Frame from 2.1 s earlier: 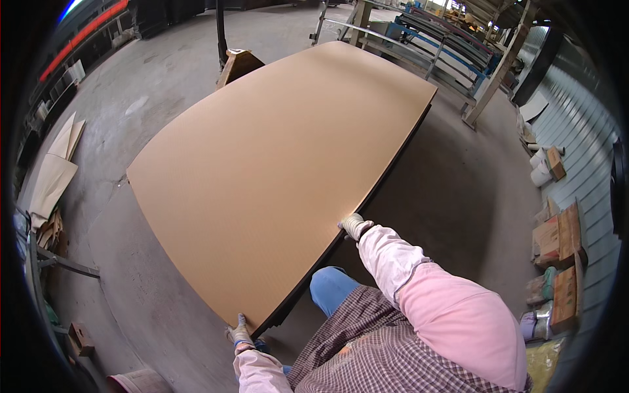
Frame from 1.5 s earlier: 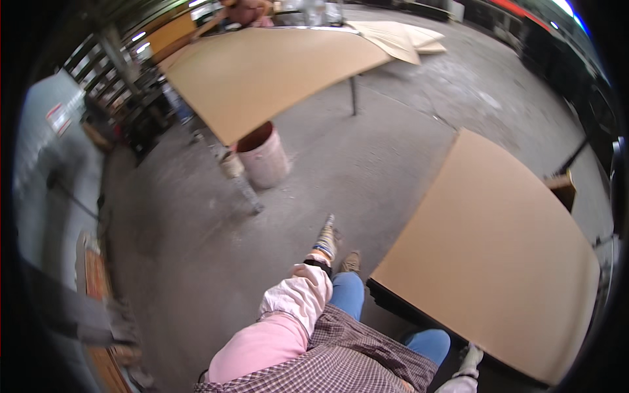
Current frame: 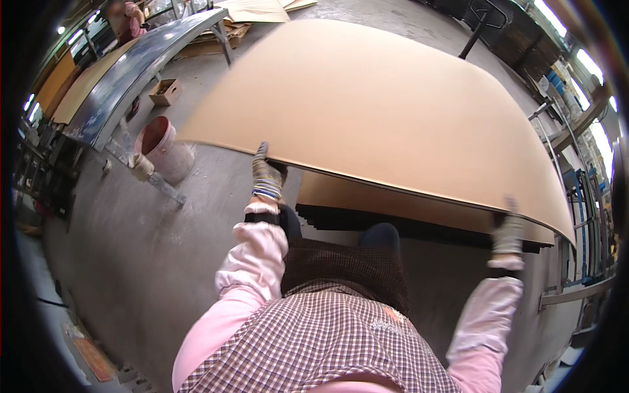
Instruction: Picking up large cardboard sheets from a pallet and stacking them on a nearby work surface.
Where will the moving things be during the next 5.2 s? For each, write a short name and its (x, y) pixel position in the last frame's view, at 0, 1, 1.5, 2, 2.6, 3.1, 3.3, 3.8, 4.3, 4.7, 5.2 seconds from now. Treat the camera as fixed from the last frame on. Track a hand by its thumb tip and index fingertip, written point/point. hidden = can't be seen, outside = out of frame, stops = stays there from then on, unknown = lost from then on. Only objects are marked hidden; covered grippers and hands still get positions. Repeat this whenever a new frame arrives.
large tan sheet: (378, 118) (420, 160) (420, 155) (426, 159) (434, 167) (437, 168) (438, 169) (456, 181) (461, 182) (480, 185) (495, 187)
left hand: (280, 144)/(284, 143) (282, 199)/(280, 197) (292, 205)/(290, 203) (309, 203)/(296, 200) (302, 207)/(280, 196) (334, 202)/(332, 179) (335, 205)/(329, 184) (438, 210)/(430, 196) (490, 232)/(483, 217) (487, 234)/(479, 217) (484, 236)/(478, 223)
right hand: (499, 211)/(508, 197) (424, 230)/(421, 238) (449, 223)/(449, 228) (441, 236)/(441, 243) (489, 236)/(485, 240) (427, 221)/(445, 215) (423, 225)/(441, 218) (484, 244)/(486, 243) (536, 269)/(532, 276) (552, 254)/(545, 255) (558, 257)/(558, 259)

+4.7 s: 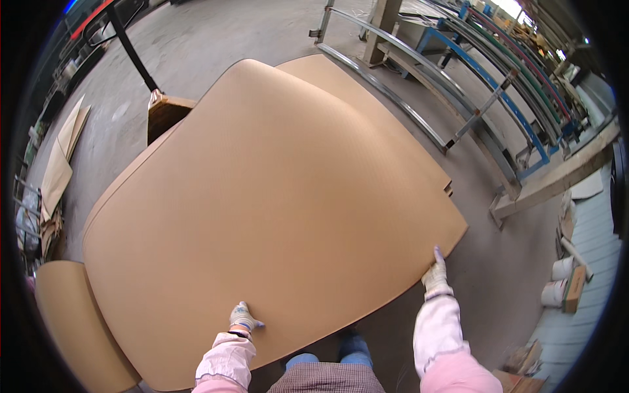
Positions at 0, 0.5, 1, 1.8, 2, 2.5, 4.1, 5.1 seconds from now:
large tan sheet: (255, 216) (278, 200) (242, 233) (211, 249) (180, 260) stops
pair of large tan sheets: hidden hidden hidden (81, 331) (81, 331) (81, 331) (74, 333) (63, 311)
left hand: (263, 325)/(244, 306) (266, 324)/(250, 310) (240, 370)/(254, 374) (261, 332)/(266, 337) (233, 361)/(239, 362) outside unknown
right hand: (438, 251)/(428, 248) (450, 268)/(459, 255) (375, 293)/(380, 286) (368, 271)/(371, 269) (361, 309)/(366, 310) (210, 323)/(210, 322) (107, 382)/(120, 388) unknown

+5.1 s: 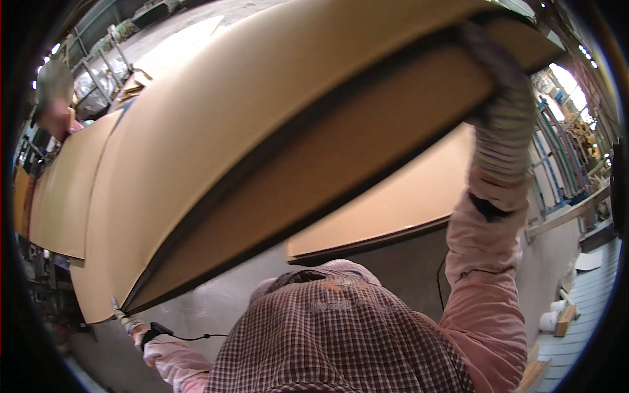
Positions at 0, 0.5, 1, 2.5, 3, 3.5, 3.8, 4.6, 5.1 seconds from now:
pair of large tan sheets: (265, 128) (340, 146) (345, 171) (365, 166) (365, 166) (365, 166) hidden hidden hidden
large tan sheet: (67, 187) (67, 187) (67, 187) (112, 195) (193, 145) (364, 183) (369, 183) (365, 170) (351, 170)
left hand: (121, 310)/(121, 300) (255, 247)/(258, 244) (273, 265)/(275, 264) (152, 219)/(155, 210) (137, 296)/(138, 286) (243, 255)/(247, 246) (257, 248)/(261, 244) (280, 255)/(279, 256) (291, 249)/(279, 250)
right hand: (481, 71)/(474, 37) (425, 195)/(420, 196) (414, 234)/(415, 237) (261, 254)/(243, 237) unknown

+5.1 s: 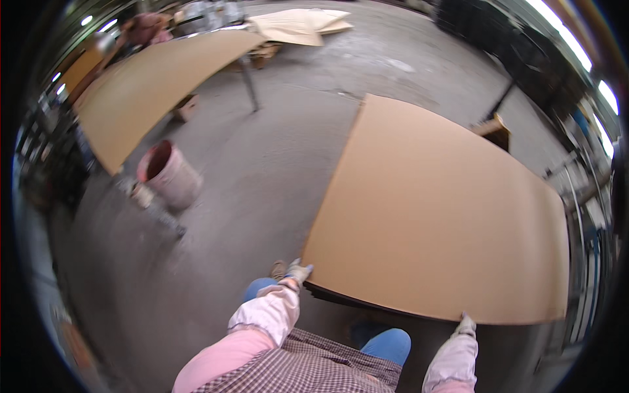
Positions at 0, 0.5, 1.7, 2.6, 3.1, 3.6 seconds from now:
large tan sheet: (437, 211) (421, 210) (421, 210) hidden hidden hidden
large tan sheet: (147, 88) (160, 108) (378, 212) (452, 222) (456, 230) (470, 241)
left hand: (318, 265)/(304, 257) (148, 198)/(162, 195) (180, 208)/(181, 206) (297, 254)/(294, 250) (306, 257)/(302, 255) (309, 249)/(299, 244)
right hand: (466, 316)/(465, 325) (443, 305)/(443, 306) (585, 311)/(580, 303) (475, 315)/(468, 321) (465, 322)/(462, 322) (460, 322)/(457, 330)

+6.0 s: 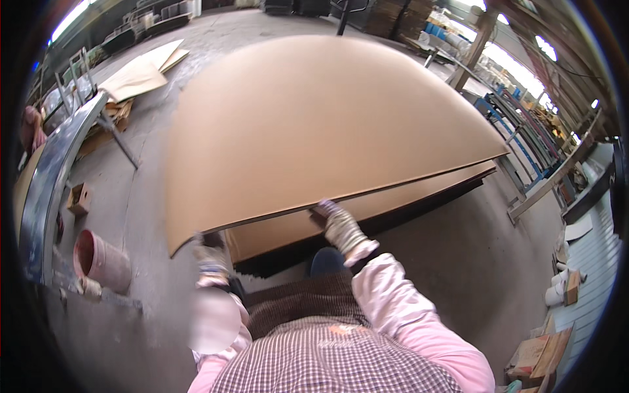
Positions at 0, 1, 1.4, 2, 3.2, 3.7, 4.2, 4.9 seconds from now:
large tan sheet: (319, 128) (335, 158) (334, 163) (325, 159) (299, 169) (299, 169) (299, 169) hidden
large tan sheet: hidden hidden hidden hidden (92, 165) (218, 167) (340, 144) (325, 158)
left hand: (205, 228)/(211, 220) (238, 220)/(227, 220) (252, 225)/(251, 233) (243, 233)/(235, 237) (155, 188)/(161, 180) (109, 249)/(112, 247) (223, 233)/(227, 229) (239, 249)/(229, 256)
right hand: (336, 207)/(335, 201) (405, 220)/(407, 219) (428, 217)/(427, 217) (381, 227)/(384, 229) (183, 174)/(181, 167) (533, 151)/(533, 143) (349, 207)/(349, 206) (387, 215)/(387, 220)

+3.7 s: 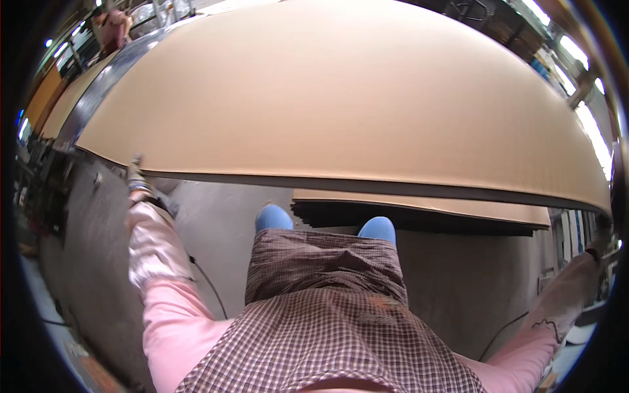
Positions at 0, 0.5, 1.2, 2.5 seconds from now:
large tan sheet: (349, 103) (438, 144) (415, 152) (411, 149)
left hand: (189, 123)/(191, 125) (309, 163)/(311, 163) (304, 189)/(292, 191) (310, 187)/(294, 188)
right hand: (574, 238)/(578, 232) (421, 199)/(420, 198) (441, 227)/(437, 232) (433, 231)/(435, 235)

